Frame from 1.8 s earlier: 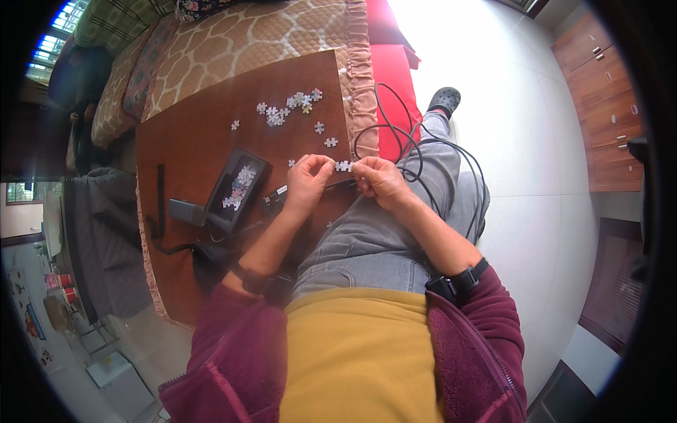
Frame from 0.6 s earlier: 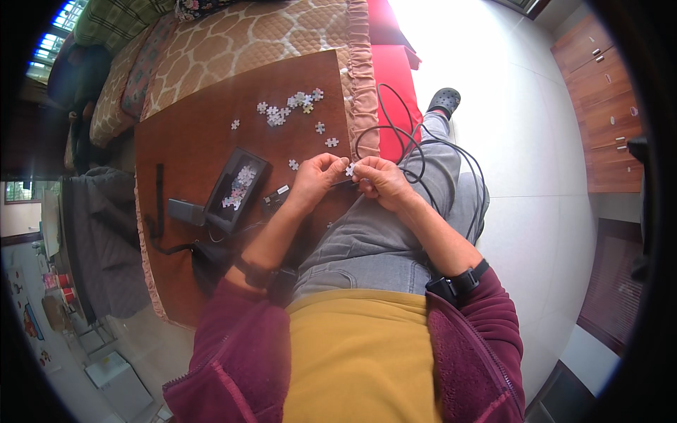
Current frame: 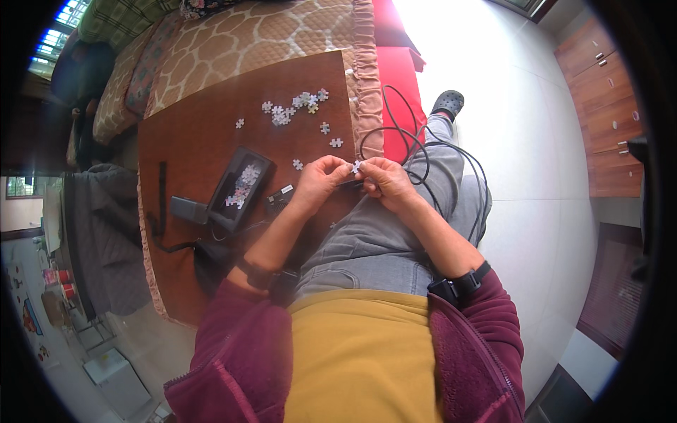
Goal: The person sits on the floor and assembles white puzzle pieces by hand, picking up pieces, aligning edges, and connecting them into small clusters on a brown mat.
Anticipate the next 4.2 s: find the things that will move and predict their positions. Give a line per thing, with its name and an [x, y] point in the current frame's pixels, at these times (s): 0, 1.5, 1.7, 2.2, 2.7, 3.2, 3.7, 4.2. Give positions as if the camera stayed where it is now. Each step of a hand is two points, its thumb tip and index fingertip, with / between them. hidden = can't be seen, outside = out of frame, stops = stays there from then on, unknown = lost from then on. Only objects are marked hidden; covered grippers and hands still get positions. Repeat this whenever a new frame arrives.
white puzzle piece: [357, 167] [297, 138] [297, 138] [297, 138] [297, 138] [297, 138] [297, 138] [316, 153]
white puzzle piece: [298, 164] hidden [314, 159] [323, 162] [323, 163] [324, 163] [311, 145] [309, 165]
left hand: [349, 165]/[349, 168] [305, 165]/[298, 158] [315, 150]/[310, 157] [316, 160]/[321, 162] [317, 161]/[322, 165] [317, 162]/[317, 168] [304, 145]/[304, 150] [308, 151]/[306, 153]

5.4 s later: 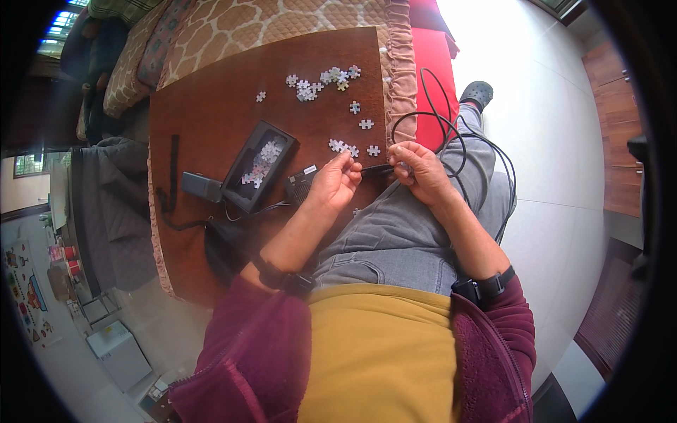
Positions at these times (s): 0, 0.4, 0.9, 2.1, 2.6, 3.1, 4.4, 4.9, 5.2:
white puzzle piece: [342, 148] [341, 148] hidden [366, 124] stops
white puzzle piece: hidden hidden hidden hidden hidden hidden [363, 154] [359, 147] [343, 134]
left hand: [345, 150]/[347, 155] [346, 150]/[348, 155] [327, 146]/[322, 145] [357, 126]/[355, 120] [385, 168]/[387, 162] [385, 181]/[393, 174] [364, 159]/[359, 147] [361, 156]/[351, 150] [349, 141]/[336, 138]

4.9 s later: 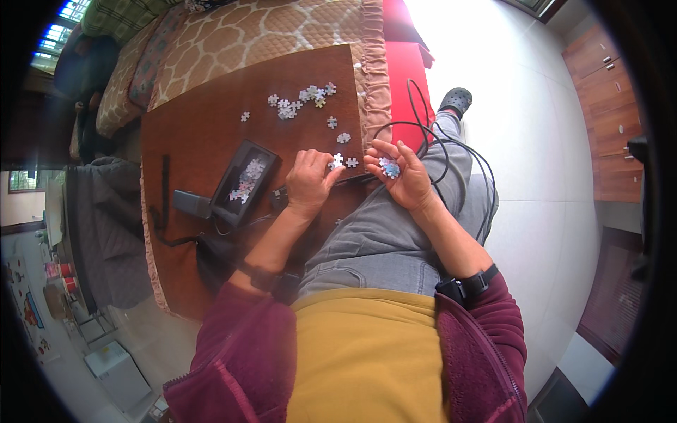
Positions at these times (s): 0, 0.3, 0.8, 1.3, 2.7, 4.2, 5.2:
white puzzle piece: [337, 160] [323, 149] [317, 148] [317, 148] [308, 139] hidden [305, 140]
white puzzle piece: [332, 123] [332, 123] [332, 123] [332, 123] [332, 123] [320, 125] [321, 136]
left hand: [340, 168]/[330, 163] [329, 155]/[316, 153] [310, 148]/[308, 139] [314, 149]/[311, 143] [303, 140]/[300, 131] [315, 122]/[314, 127] [316, 140]/[318, 142]

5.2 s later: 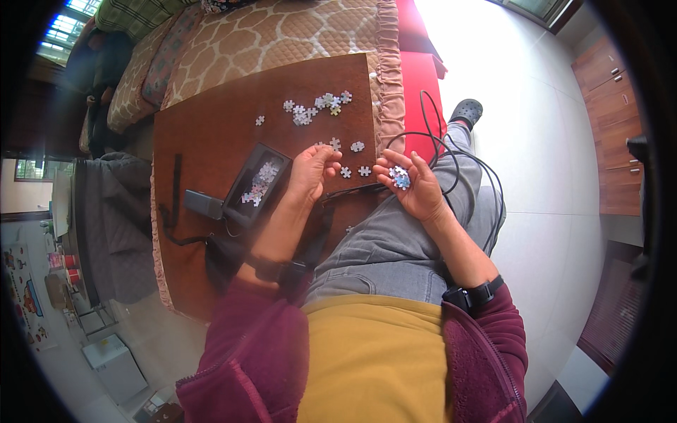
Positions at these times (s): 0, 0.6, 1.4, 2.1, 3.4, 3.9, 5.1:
white puzzle piece: [335, 144] [332, 148] [317, 146] [301, 150] [299, 111] hidden hidden
white puzzle piece: hidden hidden hidden hidden hidden [300, 110] [336, 166]
left hand: [330, 147]/[331, 149] [328, 153]/[331, 154] [315, 152]/[317, 153] [297, 156]/[295, 160] [305, 118]/[293, 112] [296, 114]/[291, 110] [329, 164]/[336, 161]

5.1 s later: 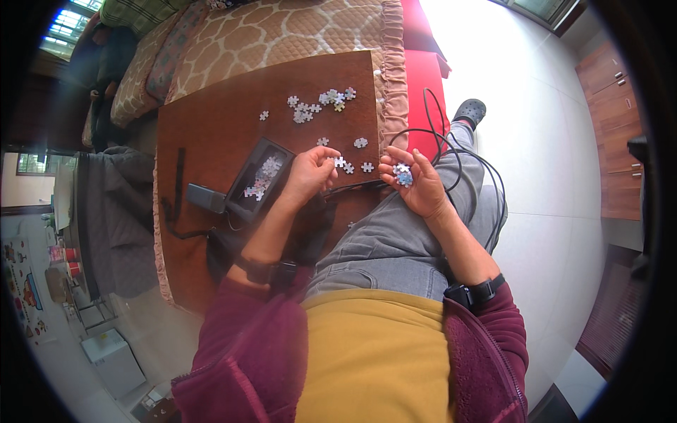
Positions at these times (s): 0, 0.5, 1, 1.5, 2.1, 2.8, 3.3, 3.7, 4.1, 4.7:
white puzzle piece: [340, 162] [332, 154] [303, 133] [354, 137] [361, 142] stops
white puzzle piece: hidden hidden hidden hidden hidden [300, 119] [325, 133] [337, 147] [337, 153] [346, 165]
left hand: [332, 160]/[339, 157] [323, 151]/[328, 149] [300, 134]/[301, 131] [349, 135]/[349, 134] [317, 123]/[317, 121] [304, 125]/[292, 116] [327, 140]/[320, 129] [338, 152]/[336, 141] [344, 159]/[338, 148] [356, 168]/[339, 160]

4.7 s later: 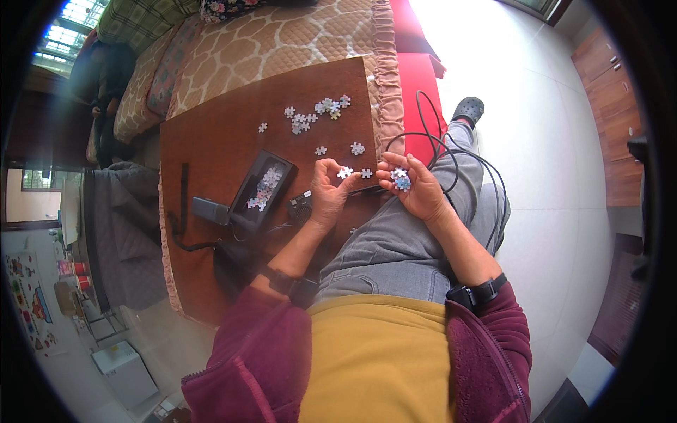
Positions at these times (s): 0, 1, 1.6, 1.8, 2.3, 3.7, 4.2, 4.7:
white puzzle piece: [345, 172] [357, 162] [357, 118] [354, 123] stops
white puzzle piece: hidden hidden hidden hidden [335, 111] [335, 136] [342, 145] hidden
left hand: [355, 175]/[338, 168] [366, 166]/[353, 156] [364, 122]/[351, 113] [358, 125]/[344, 116] [338, 121]/[334, 114] [332, 139]/[331, 131] [337, 143]/[336, 142] unknown

